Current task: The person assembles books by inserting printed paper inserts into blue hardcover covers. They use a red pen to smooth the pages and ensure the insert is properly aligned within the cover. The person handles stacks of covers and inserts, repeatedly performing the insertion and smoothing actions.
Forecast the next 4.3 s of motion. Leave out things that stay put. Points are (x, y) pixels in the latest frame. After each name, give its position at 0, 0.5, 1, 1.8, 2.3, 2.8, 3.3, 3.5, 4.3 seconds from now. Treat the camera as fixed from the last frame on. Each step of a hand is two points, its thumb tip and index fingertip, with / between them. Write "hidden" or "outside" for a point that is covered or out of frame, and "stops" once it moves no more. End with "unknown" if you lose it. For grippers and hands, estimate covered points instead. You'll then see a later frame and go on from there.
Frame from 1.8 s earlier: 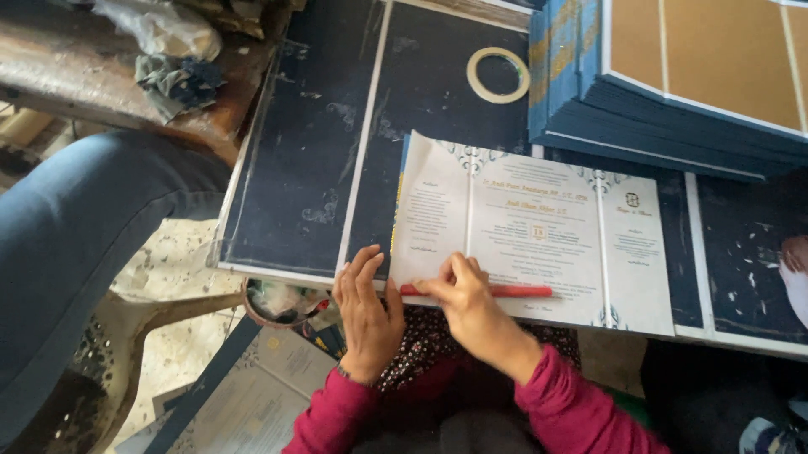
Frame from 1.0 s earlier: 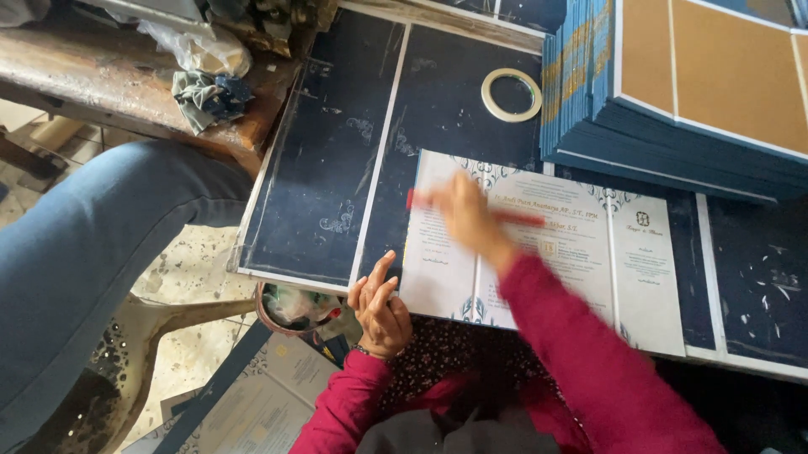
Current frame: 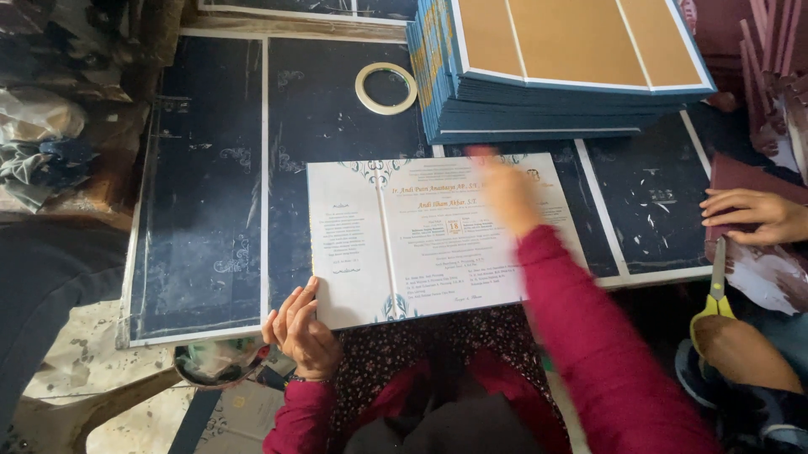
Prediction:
red pen: (482, 159) (433, 173) (426, 206) (464, 260) (493, 301) (545, 296) (608, 287) (614, 279) (366, 238)
left hand: (304, 320)/(316, 306) (304, 320)/(316, 310) (320, 319)/(325, 304) (352, 252)/(330, 205) (371, 257)/(326, 200) (371, 255)/(326, 200) (370, 256)/(330, 200) (368, 257)/(330, 201) (318, 235)/(316, 204)
right hand: (486, 175)/(471, 164) (444, 182)/(422, 159) (412, 170)/(406, 159) (352, 346)/(330, 326) (489, 323)/(488, 291) (541, 310)/(545, 278) (608, 303)/(611, 277) (615, 296)/(616, 272) (378, 248)/(370, 239)

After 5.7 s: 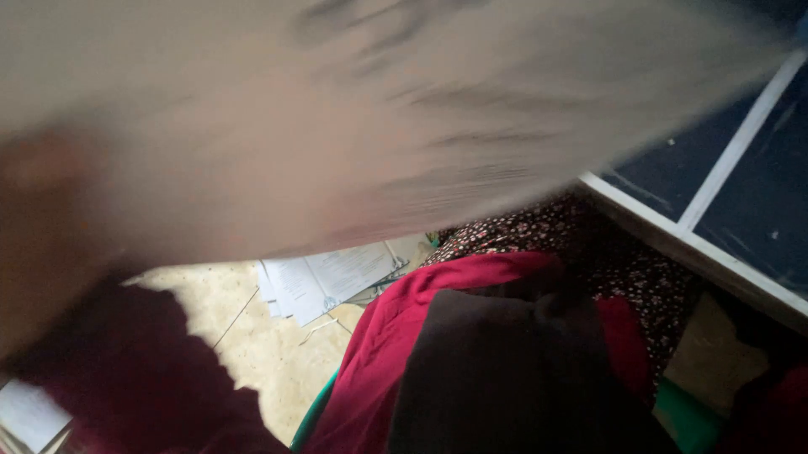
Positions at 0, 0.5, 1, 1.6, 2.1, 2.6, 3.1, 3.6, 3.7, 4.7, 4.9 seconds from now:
blue hardcover with attached printed insert: (379, 120) (244, 244) (322, 248) (567, 268) stops
left hand: (191, 169)/(151, 111) (226, 232)/(232, 218) (224, 313)/(261, 314) (692, 309)/(730, 295) outside outside outside (735, 434)/(727, 386) (750, 436)/(735, 405) outside outside

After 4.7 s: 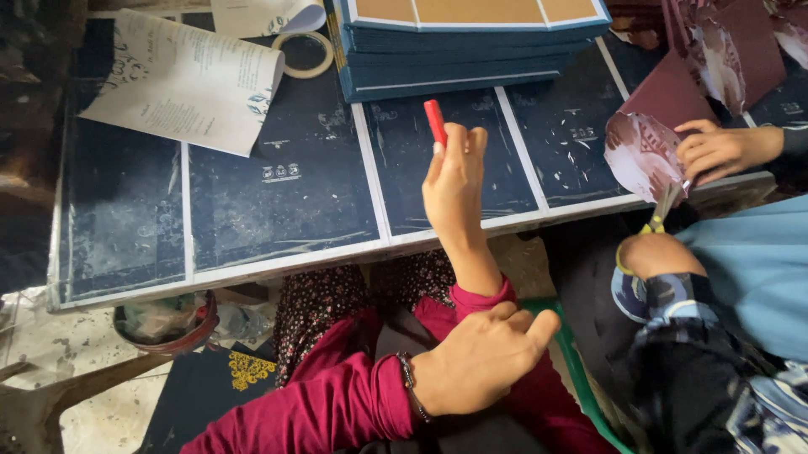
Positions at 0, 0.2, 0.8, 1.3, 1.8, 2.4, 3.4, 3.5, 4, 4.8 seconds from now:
red pen: (439, 132) (462, 184) (508, 203) (509, 200) (540, 211) (543, 198) (492, 142) (494, 153) (541, 256) (410, 265)
blue hardcover with brown inner panels: (477, 13) (477, 13) outside outside (407, 126) (389, 190) (382, 182) stops
left hand: (507, 346)/(538, 332) (503, 368)/(517, 355) (422, 43)/(412, 24) outside (297, 202)/(301, 194) (342, 265)/(335, 260) (389, 256)/(351, 179) (388, 255)/(350, 179) (387, 255)/(350, 180) (348, 275)/(330, 198)
right hand: (443, 145)/(440, 137) (457, 144)/(455, 144) (482, 180)/(488, 177) (484, 179)/(491, 179) (598, 165)/(521, 159) (513, 185)/(519, 172) (446, 119)/(450, 120) (445, 130)/(453, 134) (481, 235)/(502, 249) (346, 261)/(363, 261)

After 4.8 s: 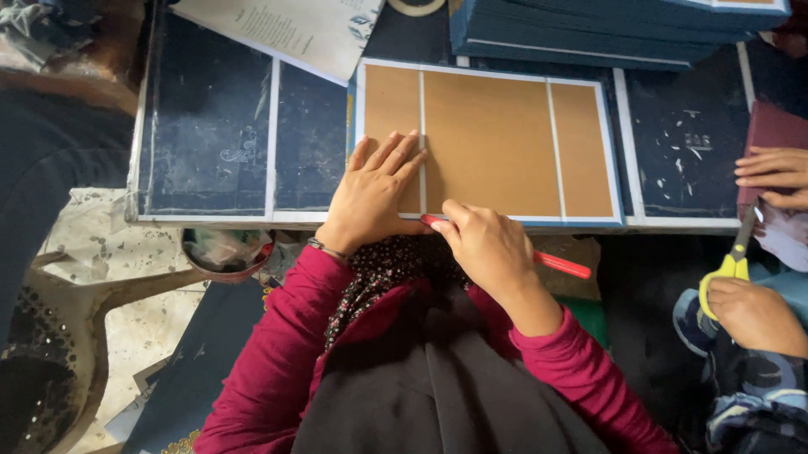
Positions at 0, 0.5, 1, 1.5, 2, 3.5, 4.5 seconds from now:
red pen: (506, 246) (511, 205) (480, 105) (537, 134) (637, 197) (493, 281) (612, 233)
white printed paper insert: (290, 28) (290, 28) (290, 28) (290, 28) outside (570, 195) (461, 132)
left hand: (428, 239)/(426, 153) (426, 236)/(429, 152) (430, 245)/(418, 148) (392, 34)/(381, 10) outside (487, 198)/(471, 178) (297, 185)/(290, 186)
right hand: (437, 226)/(454, 230) (443, 184)/(463, 190) (431, 71)/(433, 68) (507, 142)/(530, 155) (608, 197)/(622, 198) (518, 209)/(521, 194) (596, 198)/(605, 200)

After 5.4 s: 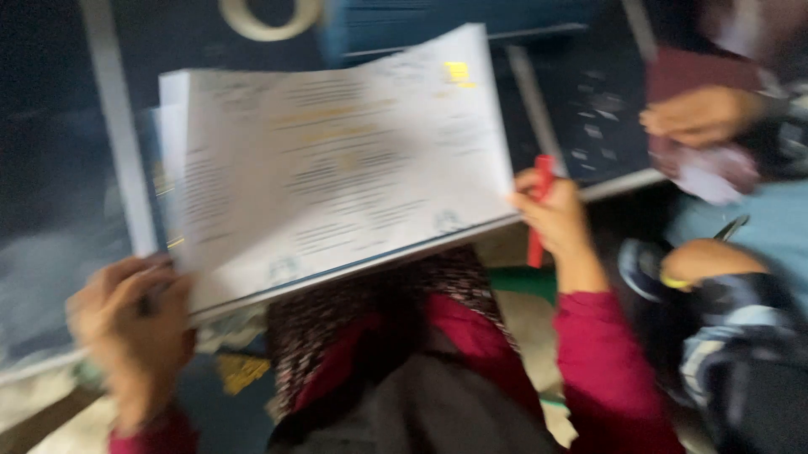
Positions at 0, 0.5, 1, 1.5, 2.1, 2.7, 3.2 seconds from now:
red pen: (539, 211) (538, 213) (535, 214) (529, 218) stops
white printed paper insert: (341, 170) (329, 181) (323, 176) (329, 177) (326, 178) (328, 178) (322, 181)
left hand: (180, 279)/(175, 281) (177, 278)/(164, 278) (171, 278)/(159, 281) (213, 247)/(182, 222) (456, 154)/(430, 84) (348, 175)/(291, 107) (375, 260)/(339, 175)
right hand: (508, 198)/(517, 191) (506, 199)/(513, 197) (504, 200)/(511, 199) (497, 206)/(505, 201) (493, 208)/(495, 185) (492, 207)/(493, 188) (494, 203)/(499, 206)

